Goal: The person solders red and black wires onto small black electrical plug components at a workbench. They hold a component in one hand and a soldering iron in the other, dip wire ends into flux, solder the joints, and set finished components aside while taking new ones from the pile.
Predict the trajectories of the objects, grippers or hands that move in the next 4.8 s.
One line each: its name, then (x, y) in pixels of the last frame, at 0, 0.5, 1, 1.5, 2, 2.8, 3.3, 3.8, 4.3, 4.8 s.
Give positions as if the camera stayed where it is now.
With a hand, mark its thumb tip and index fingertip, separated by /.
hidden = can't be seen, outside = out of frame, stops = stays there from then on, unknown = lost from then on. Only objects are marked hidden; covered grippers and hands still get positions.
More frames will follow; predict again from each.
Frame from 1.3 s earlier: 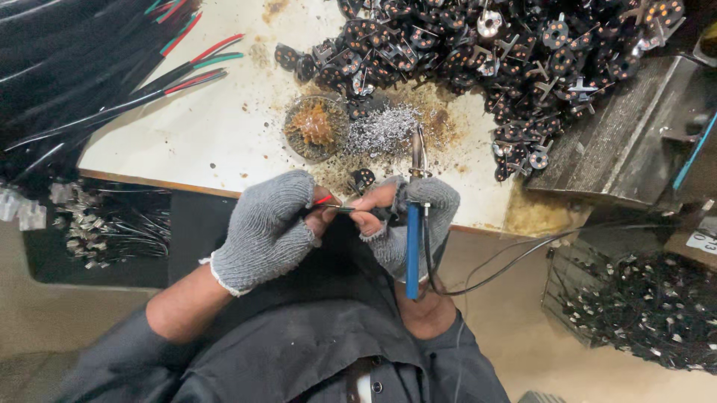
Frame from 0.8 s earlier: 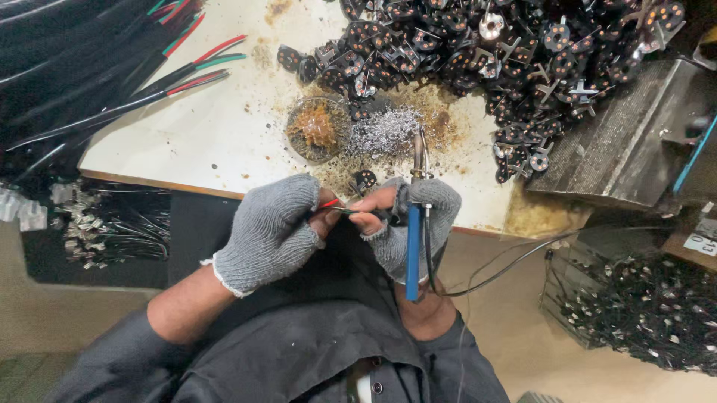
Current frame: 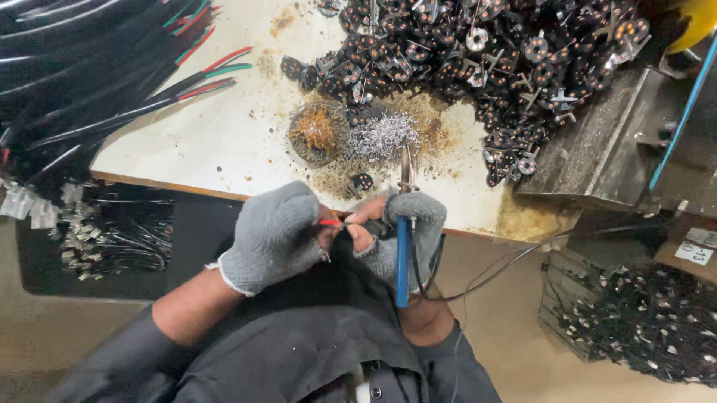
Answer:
blue-handled soldering iron: (403, 229) (408, 200) (394, 208) (364, 230) (386, 235) stops
cable with red, black and green wire ends: (328, 223) (272, 122) (277, 127) (281, 212) (322, 198) (326, 187) stops
small round black plug component: (362, 182) (362, 170) (362, 180) (330, 201) (330, 190) (334, 181) stops
left hand: (334, 225)/(322, 218) (291, 134)/(272, 129) (294, 135)/(272, 132) (300, 225)/(282, 216) (322, 208)/(306, 204) (325, 197)/(307, 189) stops
right hand: (352, 235)/(400, 207) (373, 174)/(386, 170) (365, 192)/(375, 194) (315, 220)/(350, 201) (358, 250)/(373, 202) (359, 235)/(361, 216) (357, 235)/(359, 217) (361, 232)/(363, 214) (364, 233)/(367, 220) (361, 231)/(361, 218)

